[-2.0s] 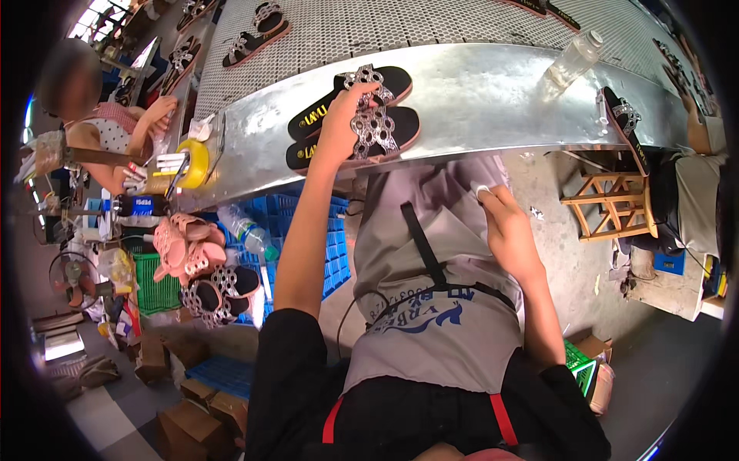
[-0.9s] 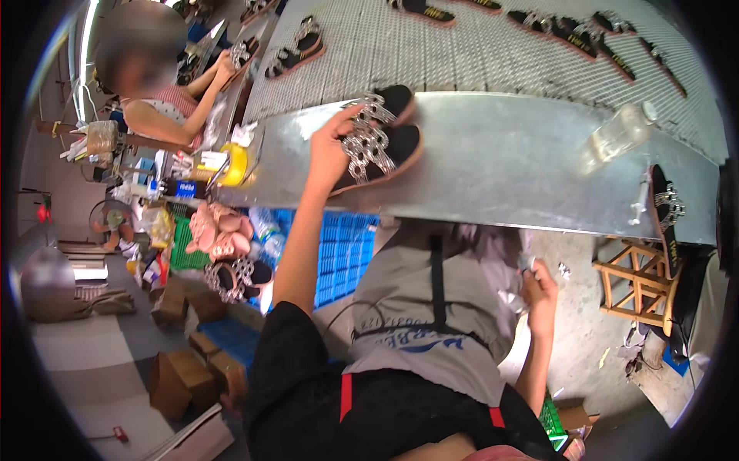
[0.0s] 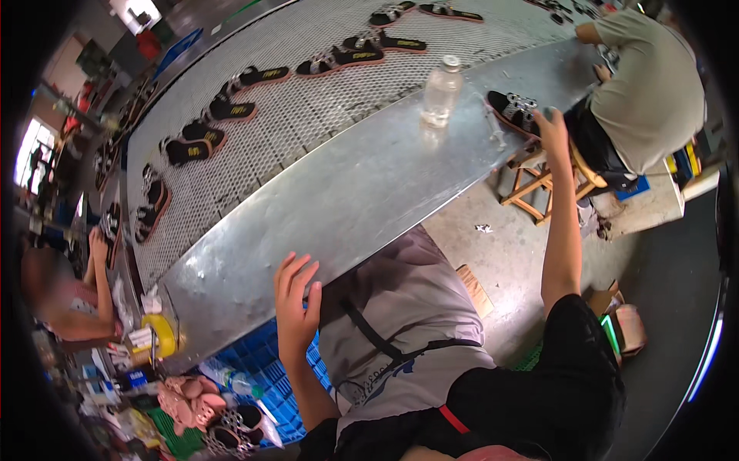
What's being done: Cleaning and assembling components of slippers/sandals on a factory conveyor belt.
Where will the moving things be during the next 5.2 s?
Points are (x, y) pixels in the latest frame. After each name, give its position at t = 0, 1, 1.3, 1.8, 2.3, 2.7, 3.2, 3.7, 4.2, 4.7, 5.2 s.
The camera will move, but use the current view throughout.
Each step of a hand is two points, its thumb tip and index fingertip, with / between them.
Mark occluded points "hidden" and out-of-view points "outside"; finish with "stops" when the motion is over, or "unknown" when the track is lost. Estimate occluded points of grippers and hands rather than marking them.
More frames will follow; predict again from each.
small white cloth: (547, 114) (328, 262) (252, 290) (243, 283) hidden hidden hidden hidden hidden hidden hidden
clear bottle with white cap: hidden (136, 399) (136, 399) (137, 408) (142, 442) (125, 410) (122, 403) (152, 453) (210, 459) outside outside
white marker with red tip: hidden hidden hidden (141, 350) (141, 350) (141, 350) (141, 350) (157, 356) (105, 325) (101, 357) (118, 359)
yellow tape roll holding syringes: (159, 337) (159, 337) (159, 337) (159, 337) (161, 339) (176, 348) (179, 339) (178, 345) stops
left hand: (314, 287)/(314, 270) (147, 424)/(143, 418) (140, 404)/(128, 404) (125, 410)/(123, 423) (131, 445)/(121, 448) (115, 401)/(101, 402) (111, 396)/(98, 398) (162, 458)/outside outside outside outside
right hand: (532, 114)/(545, 108) (327, 274)/(319, 259) (258, 300)/(249, 290) (244, 296)/(236, 284) (175, 343)/(162, 341) (189, 335)/(178, 344) (196, 332)/(185, 339) (151, 337)/(143, 341) (111, 334)/(101, 317) (111, 367)/(104, 355) (119, 359)/(111, 350)

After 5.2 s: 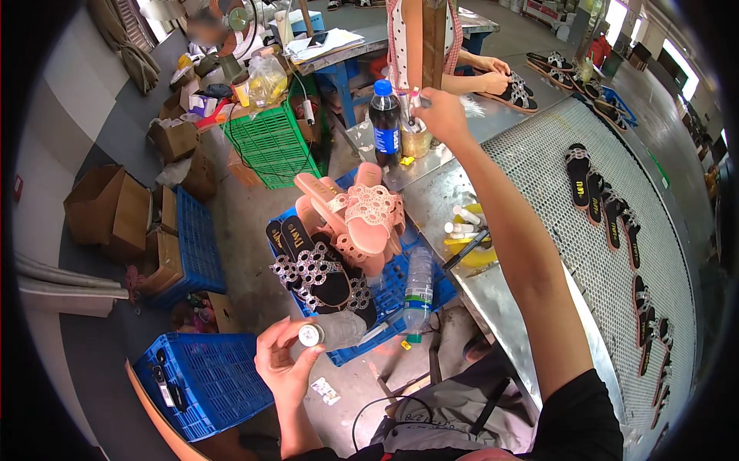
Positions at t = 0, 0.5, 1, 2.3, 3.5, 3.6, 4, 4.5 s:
small white cloth: hidden (467, 179) (483, 223) (499, 242) hidden hidden (550, 439) hidden
clear bottle with white cap: (335, 331) (340, 325) (363, 328) (444, 167) (447, 140) (439, 135) (414, 122) (507, 191)
white marker with red tip: (415, 104) (428, 111) (428, 111) hidden hidden hidden hidden hidden
yellow tape roll holding syringes: (473, 237) (473, 237) (473, 237) (473, 236) (453, 188) (456, 191) (448, 179) (448, 179)
left hand: (325, 347)/(284, 319) (330, 343)/(292, 310) (347, 343)/(308, 307) (440, 142)/(426, 113) (443, 120)/(437, 99) (432, 116)/(426, 93) (413, 94)/(414, 69) (521, 263)/(532, 234)
right hand: (414, 105)/(421, 92) (456, 209)/(465, 169) (473, 252)/(481, 218) (485, 256)/(496, 232) (470, 226)/(472, 208) (476, 246)/(483, 228) (538, 435)/(555, 427) outside

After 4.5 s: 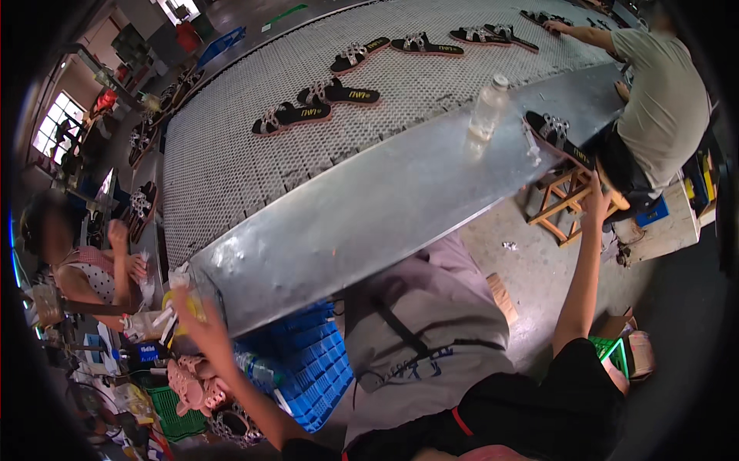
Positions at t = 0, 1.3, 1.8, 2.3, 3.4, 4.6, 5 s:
black rhinestone sandal: (559, 141) (631, 279) (712, 288) hidden hidden hidden hidden
left hand: (204, 300)/(183, 287) (573, 232)/(570, 235) (651, 228)/(646, 230) (712, 270)/(710, 272) (692, 177)/(690, 178) (707, 129)/(707, 133) unknown
right hand: (593, 173)/(596, 175) (622, 296)/(624, 299) (701, 301)/(698, 308) unknown

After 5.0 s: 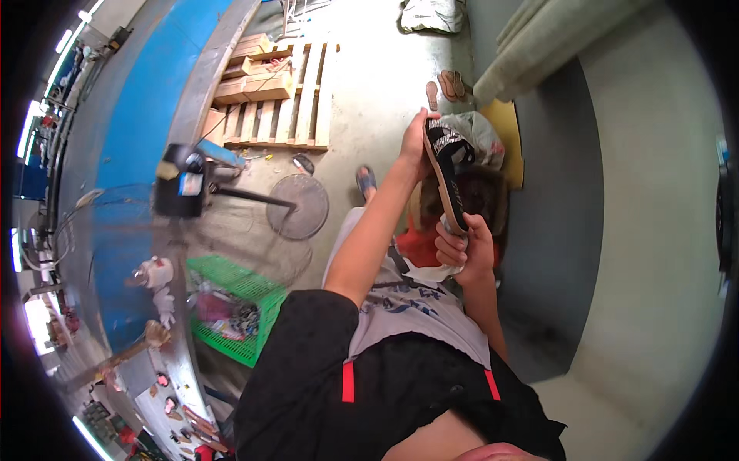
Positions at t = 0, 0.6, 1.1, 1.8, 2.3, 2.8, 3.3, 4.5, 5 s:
black rhinestone sandal: (447, 173) outside outside outside outside outside outside stops
small white cloth: (448, 228) outside outside outside outside outside outside stops
left hand: (424, 109)/(441, 117) outside outside outside outside outside outside outside outside
right hand: (466, 215)/(457, 231) outside/(413, 1) outside outside outside outside outside stops

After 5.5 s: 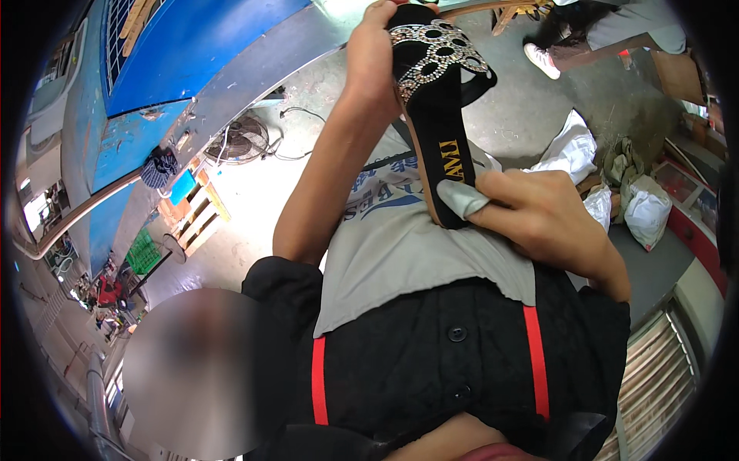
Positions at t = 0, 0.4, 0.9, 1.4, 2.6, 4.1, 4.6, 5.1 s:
black rhinestone sandal: (435, 114) (397, 91) (370, 17) outside hidden hidden hidden hidden
small white cloth: (462, 198) (613, 123) outside outside (193, 265) hidden hidden hidden
left hand: (395, 4)/outside outside outside (298, 125)/(304, 127) (265, 282)/(267, 274) (172, 324)/(173, 321) (169, 323)/(171, 322) (178, 327)/(179, 326)
right hand: (485, 215)/(467, 201) (589, 153)/(585, 116) (431, 67)/(420, 76) outside (196, 269)/(197, 268) (170, 284)/(170, 282) (194, 300)/(195, 298) (153, 291)/(153, 290)

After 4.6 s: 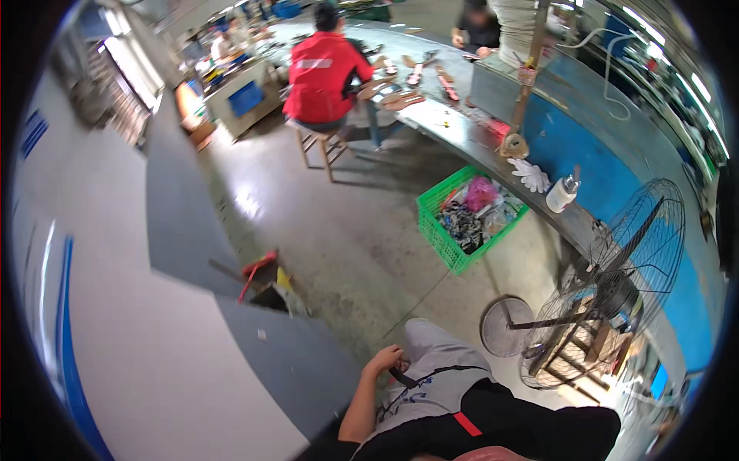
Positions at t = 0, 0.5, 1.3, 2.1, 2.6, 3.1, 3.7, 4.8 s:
small white cloth: hidden hidden hidden (252, 105) (230, 106) (209, 99) (225, 85) (247, 59)
left hand: (403, 353)/(403, 357) (320, 319)/(326, 324) (266, 225)/(273, 225) (225, 164)/(229, 163) (205, 148)/(210, 148) (195, 129)/(199, 129) (188, 109)/(190, 111) (215, 74)/(216, 76)
right hand: (478, 406)/(479, 405) (430, 263)/(432, 262) (325, 176)/(324, 180) (251, 107)/(250, 108) (229, 107)/(229, 108) (208, 99)/(209, 101) (224, 86)/(224, 86) (246, 60)/(246, 60)

